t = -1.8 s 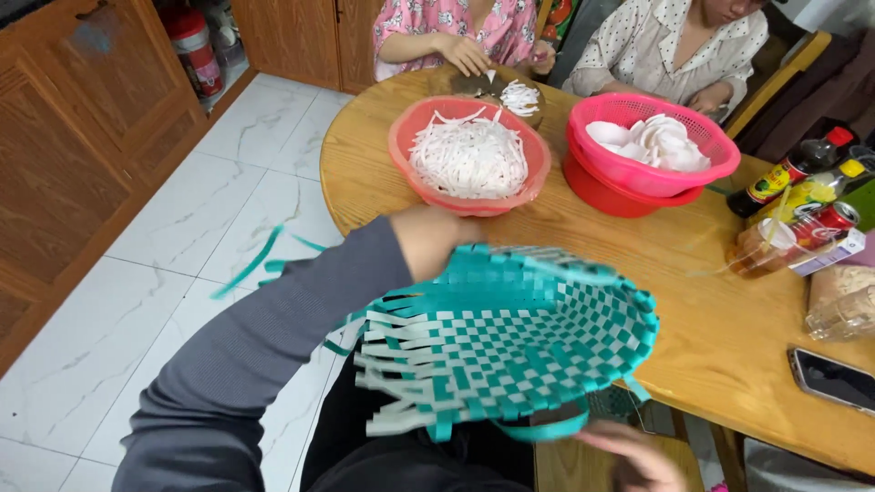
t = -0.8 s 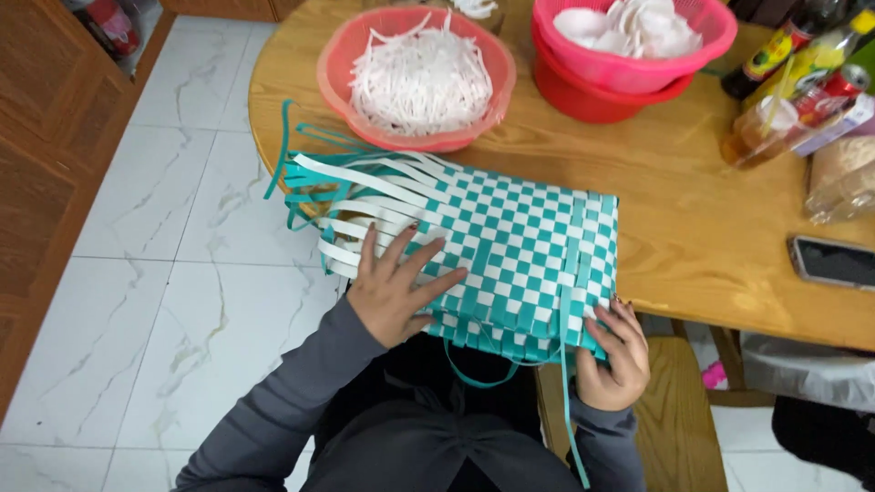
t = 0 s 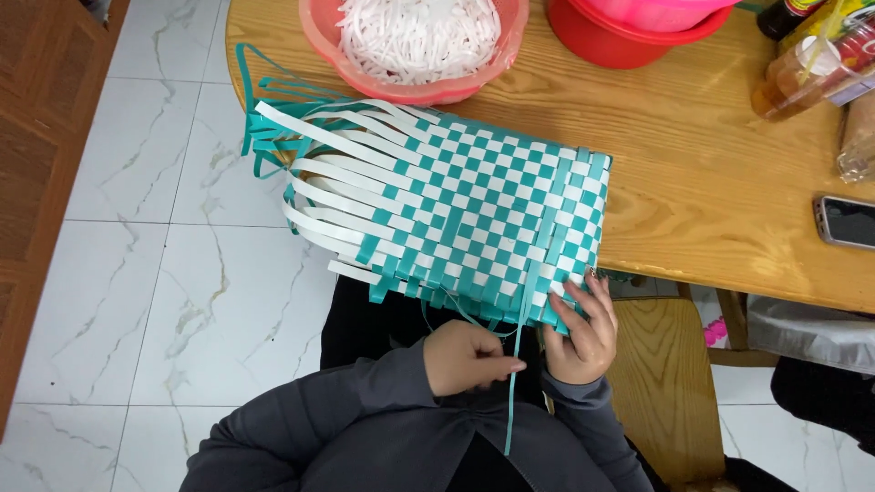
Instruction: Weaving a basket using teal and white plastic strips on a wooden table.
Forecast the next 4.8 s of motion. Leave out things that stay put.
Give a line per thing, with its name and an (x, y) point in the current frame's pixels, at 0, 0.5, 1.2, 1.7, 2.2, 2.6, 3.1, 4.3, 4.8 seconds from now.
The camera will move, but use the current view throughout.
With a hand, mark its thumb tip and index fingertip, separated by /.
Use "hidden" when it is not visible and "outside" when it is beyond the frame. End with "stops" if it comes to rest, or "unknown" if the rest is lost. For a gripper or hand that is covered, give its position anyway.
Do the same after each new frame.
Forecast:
teal and white woven basket: (465, 212) (460, 211) (457, 207) (452, 210) (452, 209) (453, 205) (452, 208) (448, 203) (450, 200)
left hand: (518, 358)/(503, 372) (446, 292)/(458, 273) (513, 330)/(519, 337) (534, 358)/(504, 374) (504, 336)/(511, 317) (499, 319)/(502, 310) (507, 337)/(505, 341) (535, 247)/(530, 237) (534, 228)/(530, 229)
right hand: (550, 299)/(548, 295) (566, 292)/(564, 282) (563, 290)/(550, 271) (566, 290)/(561, 262) (571, 277)/(559, 235) (579, 277)/(549, 241) (573, 269)/(552, 247) (536, 285)/(537, 280) (536, 278)/(537, 278)

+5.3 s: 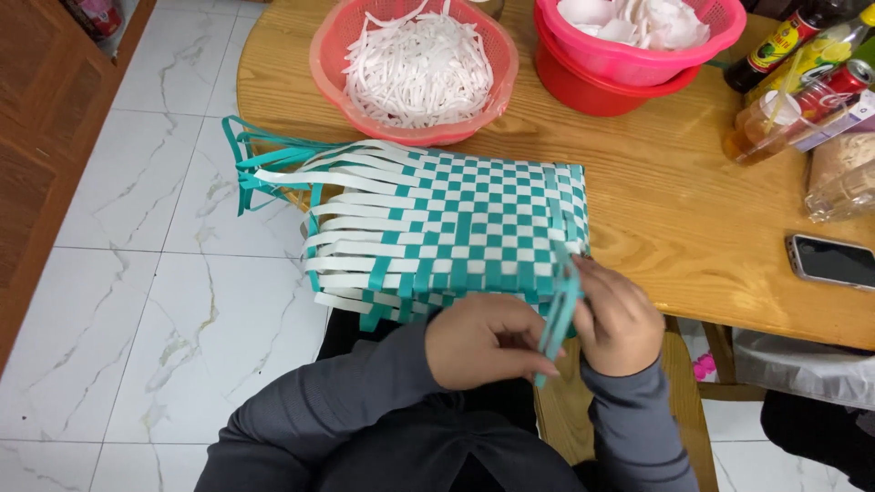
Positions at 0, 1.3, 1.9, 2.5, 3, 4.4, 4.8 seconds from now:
teal and white woven basket: (458, 235) (459, 317) (452, 329) (452, 329) (455, 331) stops
left hand: (559, 366)/(544, 353) (529, 236)/(519, 236) (511, 244)/(500, 257) (510, 245)/(500, 259) (511, 241)/(501, 254) (524, 243)/(509, 247) (522, 248)/(508, 252)
right hand: (565, 289)/(567, 271) (528, 234)/(529, 238) (512, 236)/(509, 240) (515, 239)/(513, 245) stops

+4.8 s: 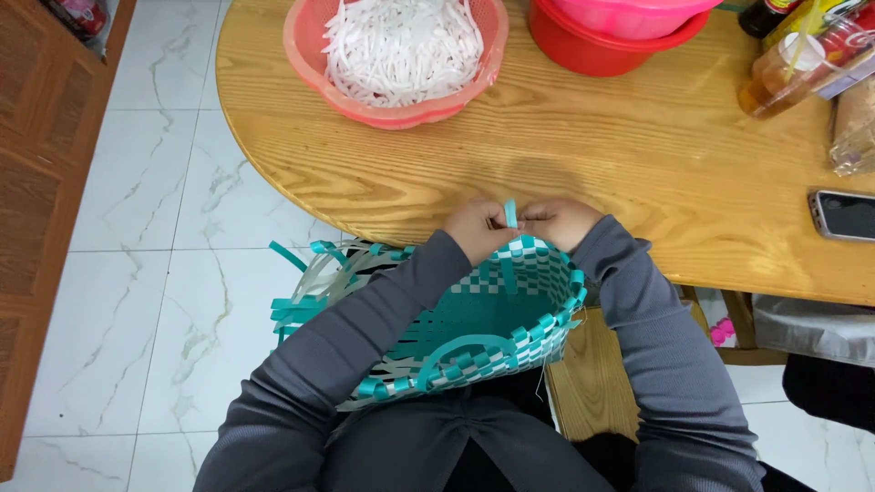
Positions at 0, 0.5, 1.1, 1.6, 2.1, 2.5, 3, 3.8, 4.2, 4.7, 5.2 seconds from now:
left hand: (518, 229)/(504, 234) (515, 220)/(507, 222) (517, 235)/(498, 235) (526, 245)/(520, 256) (533, 297)/(526, 288) (533, 307)/(528, 308) (541, 333)/(538, 334) (521, 292)/(523, 272) (534, 304)/(523, 267) (531, 287)/(524, 280) (538, 281)/(528, 276)
right hand: (513, 222)/(512, 225) (517, 222)/(517, 229) (513, 223)/(512, 231) (515, 222)/(513, 229) (520, 224)/(520, 232) (536, 226)/(532, 228) (521, 261)/(515, 250) (528, 245)/(527, 231) stops

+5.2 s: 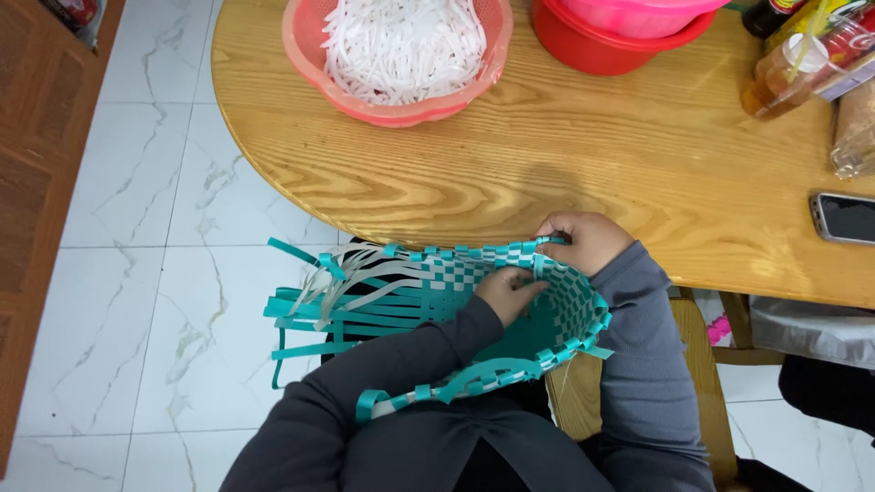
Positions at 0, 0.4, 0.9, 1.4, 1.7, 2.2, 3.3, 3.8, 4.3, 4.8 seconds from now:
left hand: (544, 284)/(533, 279) (548, 303)/(537, 301) (529, 312)/(521, 313) (532, 303)/(532, 303) (536, 311)/(536, 307) (536, 270)/(534, 279) (538, 268)/(529, 272) (534, 269)/(526, 275) (529, 266)/(522, 274) (536, 270)/(530, 267)
right hand: (539, 248)/(537, 233) (549, 246)/(548, 233) (540, 247)/(542, 233) (540, 246)/(543, 232) (540, 246)/(543, 233) (539, 239)/(535, 229) (539, 243)/(536, 227) (533, 271)/(542, 267) (531, 274)/(535, 255) (537, 266)/(535, 254)

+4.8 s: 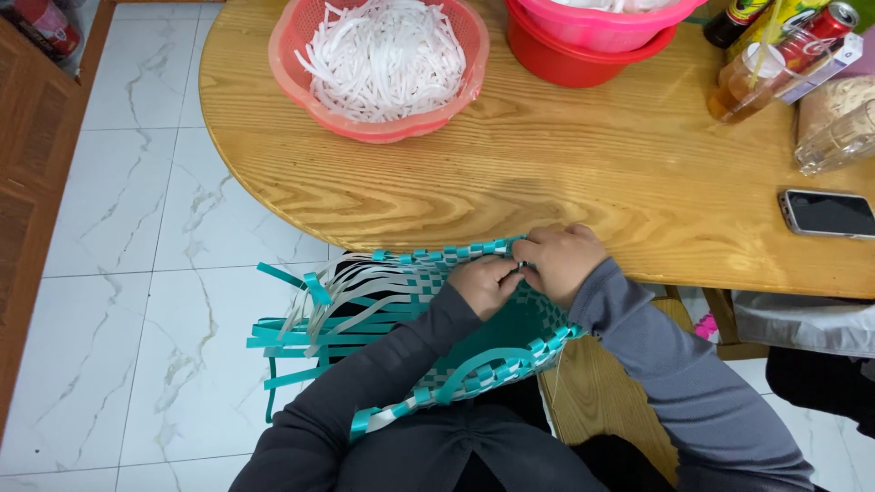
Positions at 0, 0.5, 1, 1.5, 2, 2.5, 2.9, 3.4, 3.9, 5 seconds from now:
teal and white woven basket: (444, 328) (442, 323) (443, 326) (444, 325) (441, 323) (465, 331) (468, 327) (467, 329) (455, 311) (447, 302)
left hand: (521, 272)/(516, 270) (514, 280)/(519, 267) (521, 300)/(518, 278) (516, 299)/(513, 278) (507, 301)/(505, 289) (536, 298)/(522, 315) (535, 318)/(496, 323) (515, 298)/(505, 287) (499, 267)/(505, 270) (503, 247)/(499, 247)
right hand: (522, 269)/(520, 258) (525, 259)/(523, 256) (526, 269)/(522, 256) (515, 278)/(523, 257) (525, 259)/(533, 227) (533, 277)/(540, 256) (543, 287)/(557, 266) (531, 265)/(542, 259) (517, 249)/(536, 243) (512, 246)/(527, 239)

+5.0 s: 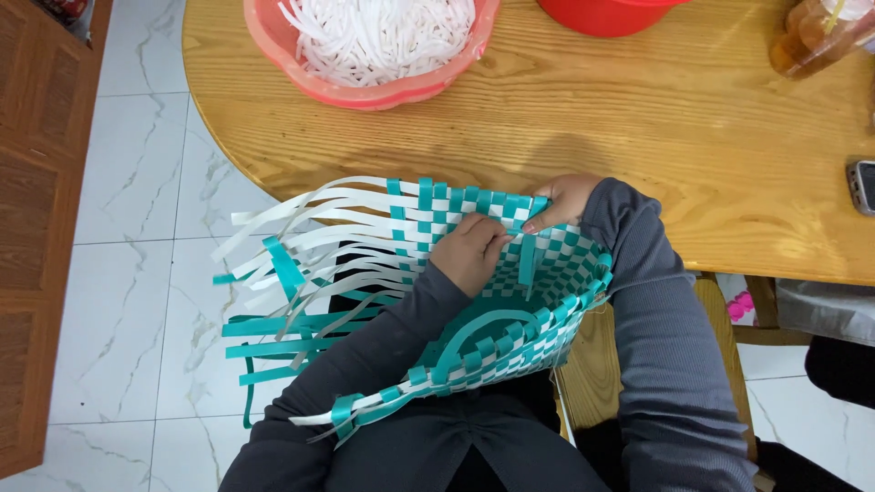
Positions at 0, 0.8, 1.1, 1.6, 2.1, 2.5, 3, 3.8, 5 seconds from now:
left hand: (507, 234)/(502, 234) (500, 231)/(498, 236) (500, 226)/(499, 233) (501, 246)/(515, 229) (506, 246)/(506, 237) (506, 265)/(509, 241) (517, 287)/(511, 273) (509, 253)/(510, 252) (518, 238)/(510, 240)
right hand: (518, 233)/(537, 223) (520, 233)/(541, 224) (521, 233)/(540, 224) (518, 236)/(541, 225) (521, 238)/(540, 226) (519, 238)/(540, 228) (518, 240)/(538, 231) (509, 227)/(522, 221) (508, 215)/(524, 222)

